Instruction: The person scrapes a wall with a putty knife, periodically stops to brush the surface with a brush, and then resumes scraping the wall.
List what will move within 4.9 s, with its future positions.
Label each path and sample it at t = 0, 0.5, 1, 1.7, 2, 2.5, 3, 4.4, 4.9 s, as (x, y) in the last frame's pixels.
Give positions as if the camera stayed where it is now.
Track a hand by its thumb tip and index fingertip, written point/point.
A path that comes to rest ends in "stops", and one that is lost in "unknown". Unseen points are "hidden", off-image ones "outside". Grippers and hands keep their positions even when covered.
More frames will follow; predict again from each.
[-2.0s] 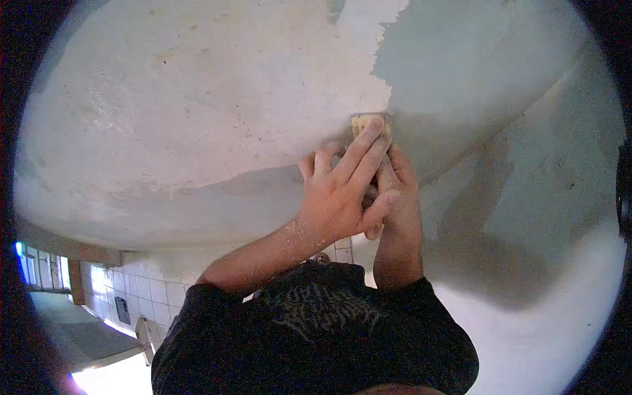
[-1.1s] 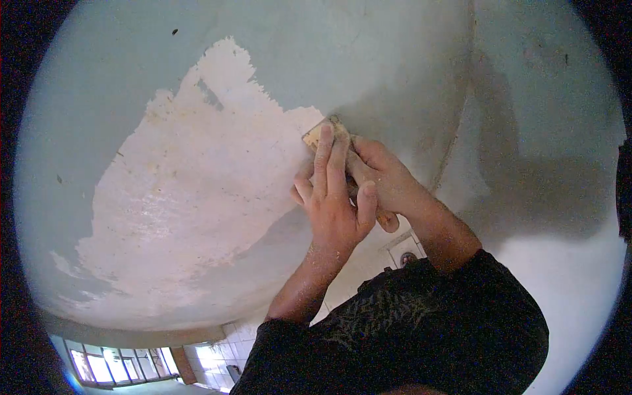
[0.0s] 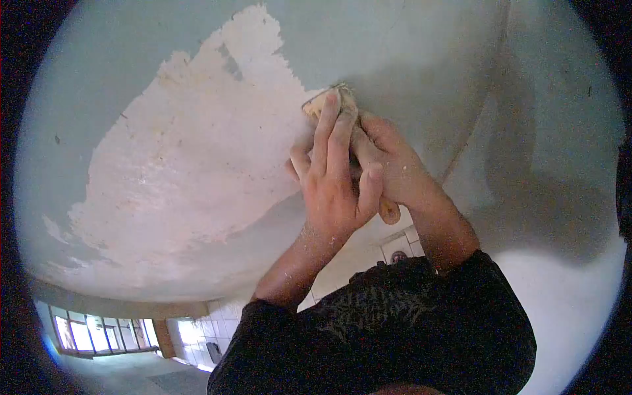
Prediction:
putty knife with wooden handle: (341, 122) (323, 117) (301, 113) (303, 89) (282, 62) (280, 75) (290, 69) (331, 241) (339, 253)
left hand: (377, 167)/(347, 114) (361, 164)/(327, 107) (340, 160)/(303, 108) (340, 144)/(299, 83) (330, 120)/(280, 52) (321, 127)/(274, 65) (337, 140)/(279, 63) (320, 308)/(319, 307) (307, 283)/(309, 277)
right hand: (347, 130)/(333, 133) (331, 126)/(320, 125) (310, 127)/(300, 121) (320, 89)/(318, 88) (290, 67)/(292, 66) (285, 71)/(294, 63) (310, 74)/(304, 71) (340, 249)/(340, 241) (340, 263)/(346, 250)

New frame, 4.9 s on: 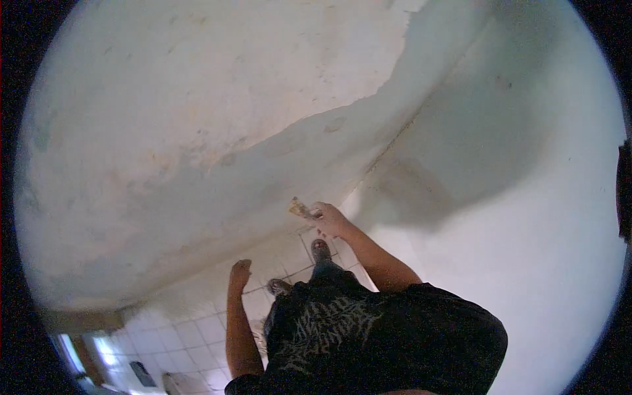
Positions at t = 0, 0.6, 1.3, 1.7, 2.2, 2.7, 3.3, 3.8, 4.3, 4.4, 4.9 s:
putty knife with wooden handle: (305, 212) (352, 181) (332, 141) (338, 136) (337, 135) (340, 133) (342, 129) (343, 127) (344, 126) (342, 124) (348, 117)
left hand: (250, 266)/(249, 262) (337, 187)/(334, 183) (332, 155)/(324, 127) (342, 156)/(331, 130) (345, 156)/(331, 131) (346, 156)/(335, 125) (347, 154)/(335, 122) (351, 152)/(336, 121) (354, 153)/(338, 120) (355, 151)/(339, 119) (360, 145)/(342, 114)
right hand: (309, 220)/(310, 211) (355, 188)/(353, 189) (329, 145)/(320, 146) (336, 142)/(326, 127) (336, 139)/(324, 125) (341, 136)/(328, 122) (345, 129)/(329, 126) (344, 128)/(329, 127) (345, 126)/(329, 126) (340, 128)/(326, 129) (348, 120)/(331, 117)

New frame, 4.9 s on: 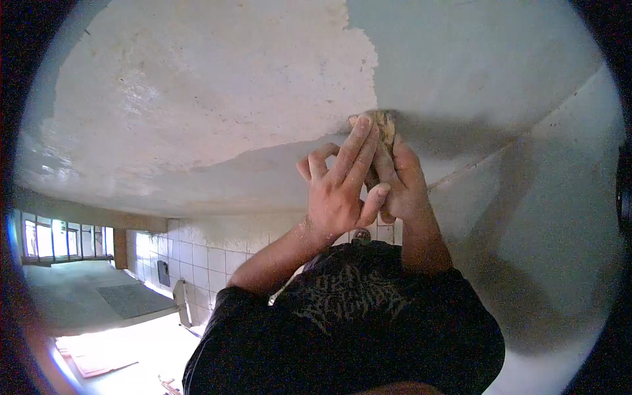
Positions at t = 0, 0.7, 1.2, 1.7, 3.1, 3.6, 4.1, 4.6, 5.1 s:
putty knife with wooden handle: (381, 138) (370, 145) (373, 136) (373, 133) (376, 127) (381, 121) (376, 134) (378, 128) (372, 130)
left hand: (384, 185)/(370, 134) (372, 188)/(362, 138) (380, 183)/(367, 129) (378, 182)/(365, 128) (385, 176)/(369, 124) (389, 172)/(372, 119) (383, 178)/(366, 127) unknown
right hand: (377, 145)/(364, 129) (369, 153)/(358, 143) (373, 141)/(359, 139) (369, 141)/(356, 133) (375, 135)/(360, 126) (381, 128)/(369, 116) (376, 134)/(361, 121) (377, 130)/(361, 114) (370, 133)/(356, 119)

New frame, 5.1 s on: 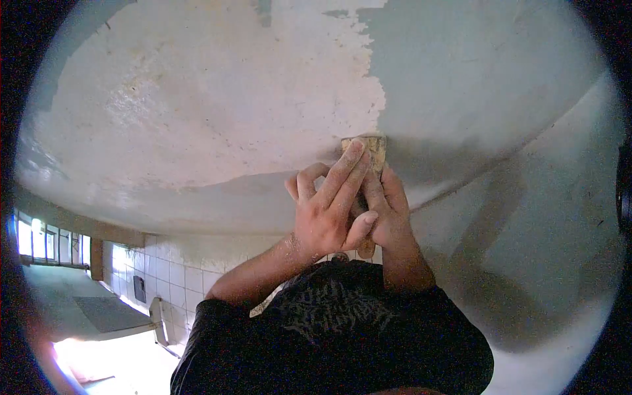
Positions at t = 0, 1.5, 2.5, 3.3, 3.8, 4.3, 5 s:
putty knife with wooden handle: (370, 166) (376, 149) (374, 138) (372, 140) (365, 151) (358, 160) (369, 150)
left hand: (375, 210)/(361, 156) (380, 201)/(366, 144) (377, 192)/(364, 135) (377, 196)/(362, 134) (368, 208)/(355, 148) (357, 224)/(342, 163) (372, 216)/(359, 141)
right hand: (368, 169)/(354, 153) (375, 157)/(361, 138) (373, 149)/(356, 130) (374, 144)/(357, 125) (367, 154)/(352, 133) (358, 169)/(349, 142) (372, 155)/(361, 122)

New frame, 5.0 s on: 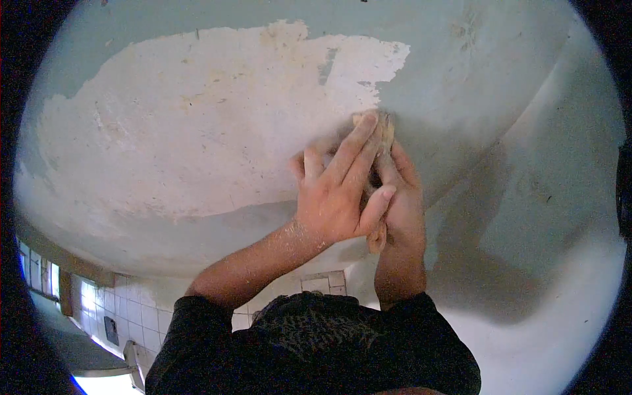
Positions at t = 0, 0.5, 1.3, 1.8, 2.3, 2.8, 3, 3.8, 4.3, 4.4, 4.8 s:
putty knife with wooden handle: (379, 142) (374, 131) (351, 114) (307, 109) (283, 110) (282, 83) (284, 87) (328, 129) (362, 104) (362, 108) (365, 102)
left hand: (387, 190)/(374, 134) (383, 181)/(366, 123) (360, 164)/(337, 104) (318, 161)/(296, 102) (293, 166)/(274, 103) (297, 140)/(274, 76) (302, 134)/(279, 71) (338, 173)/(323, 117) (380, 158)/(360, 96) (377, 163)/(358, 99) (382, 158)/(362, 94)
right hand: (382, 145)/(368, 127) (377, 133)/(359, 115) (354, 119)/(342, 103) (307, 117)/(296, 108) (294, 108)/(272, 115) (293, 81)/(270, 85) (293, 81)/(275, 86) (339, 128)/(319, 120) (366, 111)/(343, 104) (362, 117)/(348, 97) (373, 103)/(346, 92)

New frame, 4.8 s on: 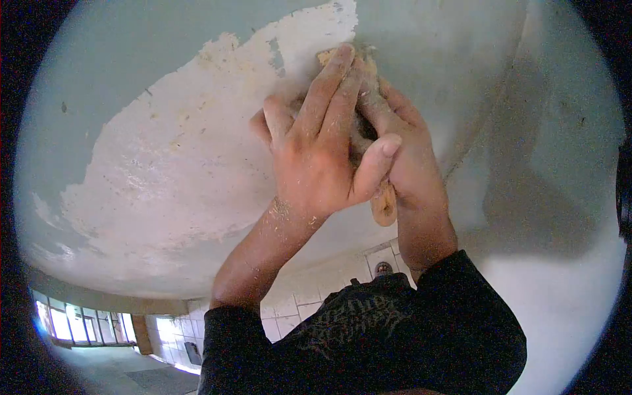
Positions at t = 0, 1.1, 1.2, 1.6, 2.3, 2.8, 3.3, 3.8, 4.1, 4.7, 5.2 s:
putty knife with wooden handle: (358, 85) (368, 41) (370, 52) (379, 73) (394, 32) (409, 93) (402, 232) (424, 282) (397, 253) (417, 321) (415, 298)
left hand: (394, 139)/(353, 77) (399, 91)/(362, 27) (403, 98)/(367, 30) (408, 119)/(374, 52) (440, 88)/(386, 18) (436, 132)/(403, 75) (347, 240)/(340, 226) (300, 338)/(297, 337) (300, 327)/(300, 327) (290, 332)/(290, 326) (306, 309)/(306, 307)
right hand: (367, 83)/(338, 78) (385, 46)/(348, 44) (384, 57)/(353, 52) (395, 71)/(360, 76) (411, 34)/(370, 31) (413, 93)/(389, 89) (394, 234)/(398, 236) (412, 278)/(415, 279) (390, 257)/(393, 251) (419, 325)/(420, 322) (411, 298)/(414, 306)

